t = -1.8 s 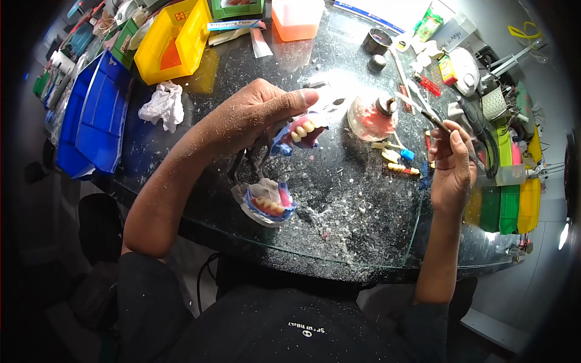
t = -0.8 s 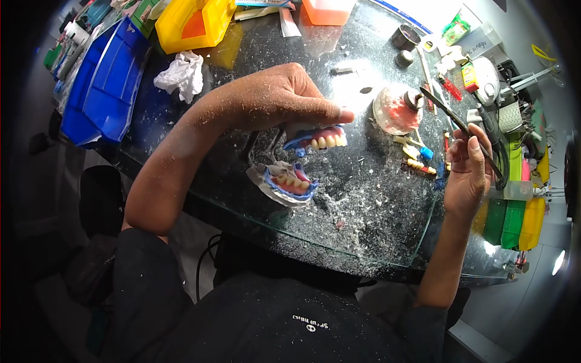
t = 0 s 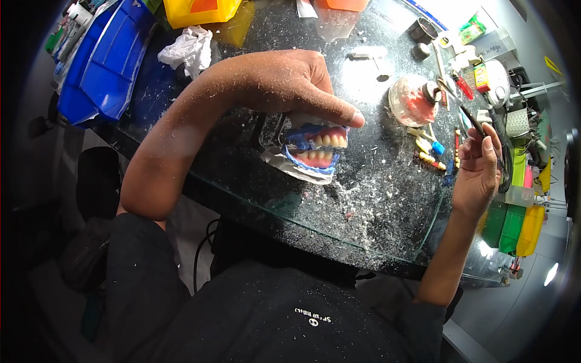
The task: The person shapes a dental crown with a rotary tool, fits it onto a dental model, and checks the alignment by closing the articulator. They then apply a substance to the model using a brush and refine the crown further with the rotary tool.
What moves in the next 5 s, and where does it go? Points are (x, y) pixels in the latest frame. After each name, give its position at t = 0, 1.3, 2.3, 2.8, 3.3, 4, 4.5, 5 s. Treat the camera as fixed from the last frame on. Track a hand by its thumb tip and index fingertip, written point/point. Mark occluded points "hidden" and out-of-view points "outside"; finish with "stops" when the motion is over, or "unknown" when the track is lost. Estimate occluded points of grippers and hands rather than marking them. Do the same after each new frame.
articulator with dental models: (301, 149) (301, 148) (322, 87) (319, 94) (322, 97) (350, 98) stops
wax knife with brown handle: (471, 119) hidden (465, 103) (448, 101) stops
black rotary handpiece: (499, 128) (499, 128) (499, 128) (499, 128) (499, 128) (499, 128) (496, 120) (466, 184)
small ivory dental crown: hidden hidden hidden (326, 86) (420, 113) (458, 206) (455, 177) (449, 180)
left hand: (356, 129)/(313, 132) (348, 133)/(308, 132) (295, 11)/(335, 44) (262, 50)/(311, 40) (256, 63)/(288, 44) (449, 211)/(456, 201) (452, 184)/(463, 170) (444, 184)/(455, 171)

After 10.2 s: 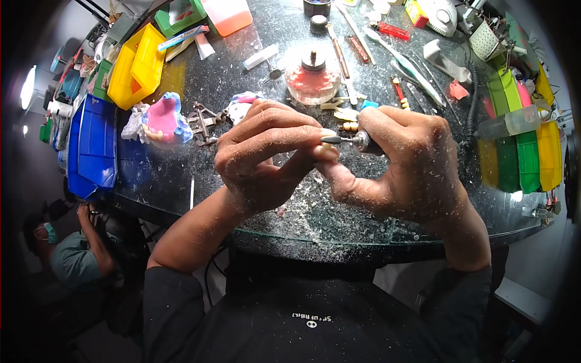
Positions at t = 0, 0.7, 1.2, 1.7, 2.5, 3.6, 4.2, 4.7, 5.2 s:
black rotary handpiece: (368, 141) (367, 139) (366, 146) (368, 140) (368, 144) (367, 144) (368, 148) (466, 29) (452, 55)
small ivory dental crown: (328, 145) (329, 145) (328, 145) (327, 144) (329, 144) (330, 147) (329, 149) (331, 140) (288, 218)
left hand: (332, 153)/(324, 135) (332, 155)/(324, 137) (333, 156)/(328, 136) (332, 157)/(324, 136) (334, 157)/(327, 137) (329, 156)/(326, 139) (333, 159)/(328, 139) (330, 147)/(332, 134) (285, 227)/(289, 220)
right hand: (335, 166)/(376, 144) (334, 166)/(374, 142) (336, 168)/(374, 146) (336, 167)/(374, 141) (333, 170)/(375, 145) (335, 168)/(379, 146) (331, 170)/(379, 148) (458, 17)/(456, 13) (333, 176)/(314, 149)

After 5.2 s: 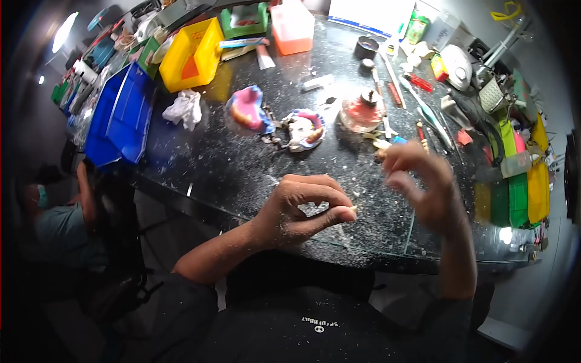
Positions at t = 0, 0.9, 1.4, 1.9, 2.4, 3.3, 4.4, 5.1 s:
articulator with dental models: (275, 123) (272, 122) (269, 122) (265, 121) (264, 120) (265, 120) (309, 145) (308, 152)
wax knife with brown handle: (379, 88) (379, 88) hidden hidden hidden hidden (393, 85) (464, 99)
small ivory dental crown: (353, 210) (289, 140) (269, 119) (256, 122) (255, 122) (253, 121) hidden hidden
left hand: (350, 217)/(353, 212) (213, 102)/(230, 84) (230, 119)/(249, 91) (233, 119)/(248, 93) (234, 121)/(247, 92) (237, 124)/(249, 93) (302, 76)/(325, 92) (326, 89)/(321, 118)
right hand: (387, 182)/(383, 159) (299, 147)/(289, 134) (273, 128)/(273, 117) (258, 135)/(258, 120) (259, 134)/(258, 120) (261, 134)/(260, 123) (380, 107)/(384, 97) (466, 106)/(464, 90)

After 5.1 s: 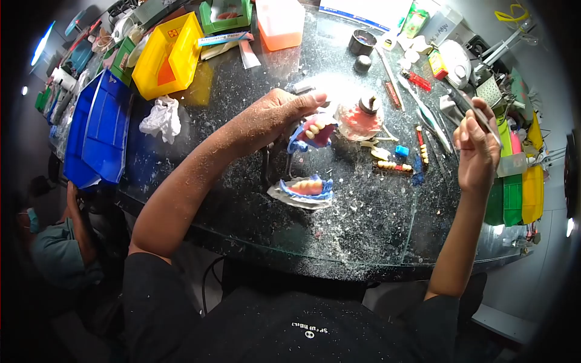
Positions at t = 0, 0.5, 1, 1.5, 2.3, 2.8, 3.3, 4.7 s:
articulator with dental models: (300, 163) (288, 182) (286, 181) (285, 183) (285, 185) (284, 187) (284, 187) (273, 135)
wax knife with brown handle: (473, 111) (426, 115) (423, 115) (424, 114) (424, 113) (423, 113) hidden (407, 108)
left hand: (322, 99)/(316, 129) (322, 129)/(310, 152) (319, 135)/(272, 158) (318, 146)/(267, 161) (315, 150)/(268, 163) (316, 155)/(269, 166) (319, 157)/(270, 168) (212, 124)/(251, 96)
right hand: (475, 120)/(473, 100) (445, 126)/(434, 112) stops

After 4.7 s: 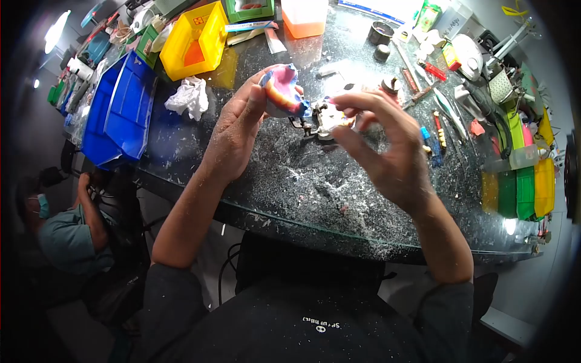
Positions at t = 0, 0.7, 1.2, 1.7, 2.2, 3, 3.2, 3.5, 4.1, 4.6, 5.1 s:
black rotary handpiece: (482, 101) (482, 101) (482, 101) (466, 92) (418, 153) (414, 158) (414, 158) (415, 157) (414, 159) (413, 161) (416, 158)
small ivory dental crown: hidden (362, 117) (430, 167) (426, 145) (420, 143) (421, 140) (423, 139) (423, 139) (424, 141) (424, 142) (422, 149)
left hand: (253, 85)/(285, 69) (272, 134)/(249, 89) (424, 179)/(427, 167) (426, 150)/(423, 141) (420, 144)/(417, 131) stops
right hand: (338, 128)/(343, 101) (370, 130)/(368, 114) (443, 185)/(444, 166) (476, 99)/(472, 81) (426, 164)/(442, 146) (418, 164)/(440, 158) (416, 165)/(441, 156) (415, 166)/(441, 156) (417, 167)/(447, 159) (417, 168)/(445, 158) (416, 167)/(450, 163)

